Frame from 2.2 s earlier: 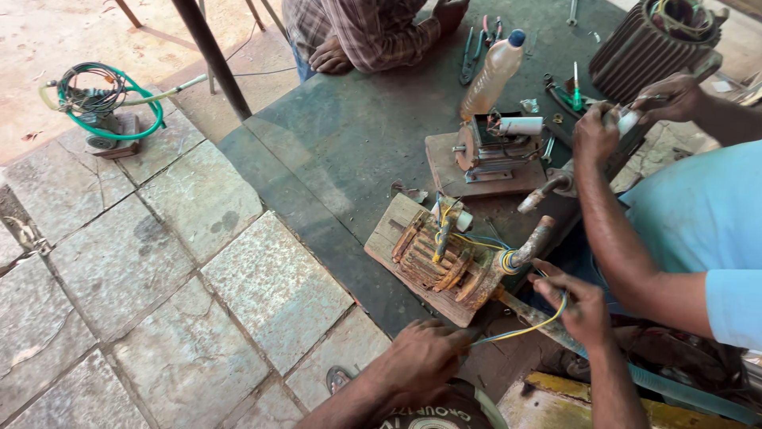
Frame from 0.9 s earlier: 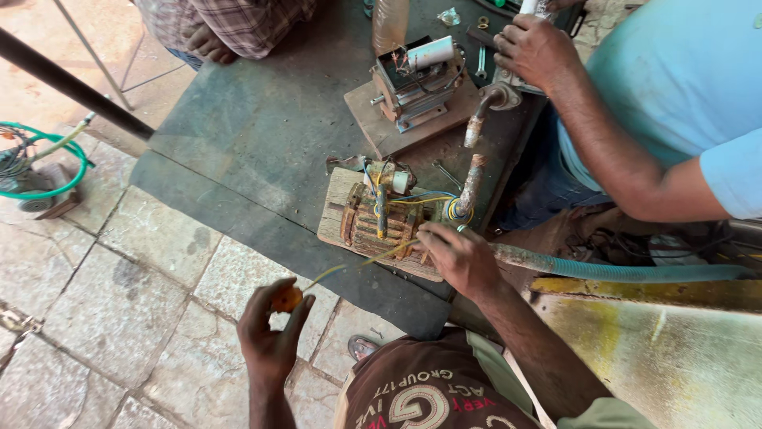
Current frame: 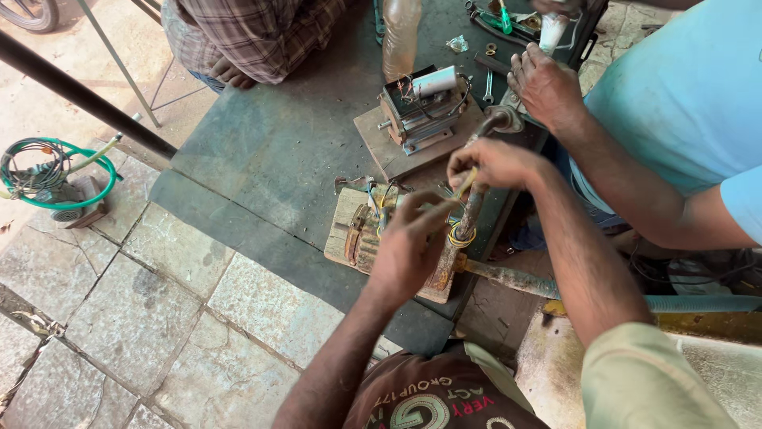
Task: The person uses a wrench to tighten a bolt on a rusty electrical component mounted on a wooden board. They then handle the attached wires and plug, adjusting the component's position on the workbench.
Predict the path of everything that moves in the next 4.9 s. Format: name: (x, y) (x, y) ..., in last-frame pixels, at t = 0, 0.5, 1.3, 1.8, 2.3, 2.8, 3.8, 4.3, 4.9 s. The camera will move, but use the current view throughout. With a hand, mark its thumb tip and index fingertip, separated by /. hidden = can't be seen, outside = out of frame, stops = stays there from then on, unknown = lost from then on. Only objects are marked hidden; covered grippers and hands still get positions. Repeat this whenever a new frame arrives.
orange plug with yellow and blue wires: (429, 214) (482, 224) (379, 272) (363, 266) (358, 264) (358, 268) (363, 271) (367, 270) (357, 267)
left hand: (447, 225)/(458, 199) (479, 246)/(508, 226) (377, 281)/(370, 257) (375, 266)/(367, 255) (359, 268)/(346, 250) (351, 260)/(348, 262) (347, 265)/(352, 264) (357, 270)/(352, 267) (350, 266)/(340, 258)
right hand: (454, 189)/(456, 188) (484, 201)/(481, 207) (428, 275)/(436, 258) (414, 264)/(413, 259) (392, 261)/(398, 251) (386, 268)/(385, 254) (385, 266)/(388, 256) (394, 281)/(388, 252) (390, 297)/(381, 254)

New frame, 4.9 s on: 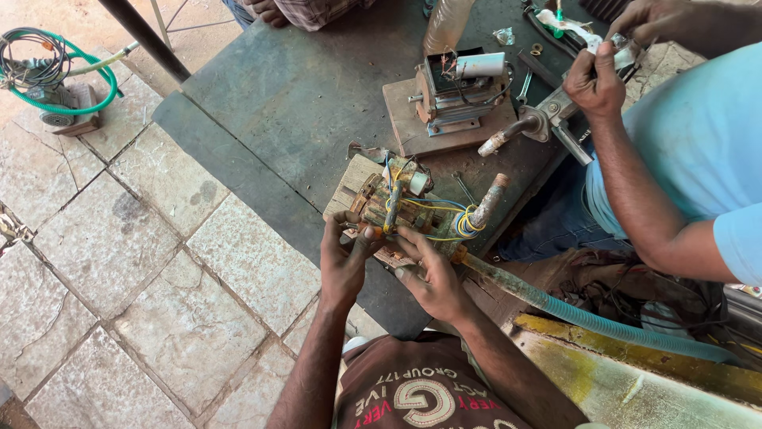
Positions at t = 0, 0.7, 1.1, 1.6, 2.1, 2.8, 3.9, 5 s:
orange plug with yellow and blue wires: (374, 232) (378, 235) (379, 235) (378, 233) (379, 234) (374, 230) (371, 249) (381, 245)
left hand: (369, 229)/(360, 219) (368, 229)/(361, 223) (370, 229)/(362, 222) (369, 229)/(360, 223) (370, 229)/(363, 221) (370, 236)/(357, 227) (367, 254)/(372, 235) (385, 244)/(380, 232)
right hand: (399, 269)/(400, 226) (399, 248)/(403, 234) (403, 253)/(414, 247) (411, 241)/(411, 231) (420, 250)/(413, 233) (404, 247)/(402, 240) (409, 247)/(397, 233) (408, 240)/(405, 234)

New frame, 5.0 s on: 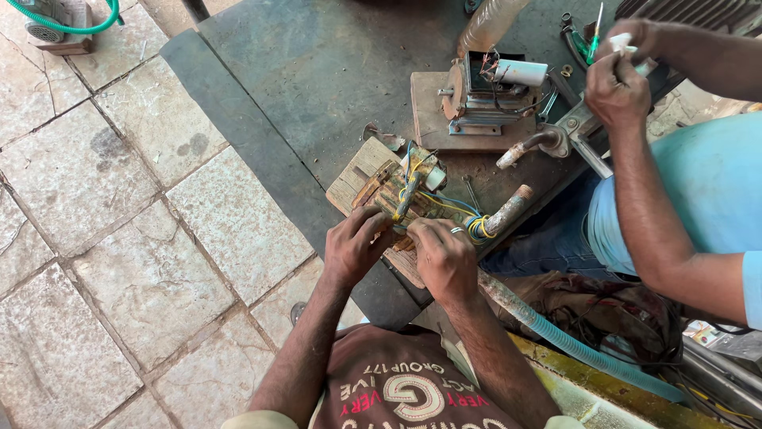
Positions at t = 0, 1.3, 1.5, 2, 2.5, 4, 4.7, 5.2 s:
orange plug with yellow and blue wires: (386, 231) hidden hidden hidden (391, 207) (388, 173) stops
rusty pump motor on wooden board: (402, 206) (402, 206) (402, 206) (402, 206) (402, 206) (402, 206) (404, 215) (376, 189)
left hand: (390, 230)/(387, 217) (384, 226)/(390, 213) (383, 225)/(389, 212) (386, 223)/(391, 214) (392, 213)/(394, 197) (312, 255)/(309, 248) (274, 223)/(276, 230) (298, 195)/(303, 204)
right hand: (414, 230)/(413, 224) (404, 226)/(408, 217) (405, 230)/(408, 219) (401, 225)/(411, 219) (419, 220)/(420, 213) (491, 289)/(496, 285) (489, 230)/(551, 215) (488, 208)/(541, 209)

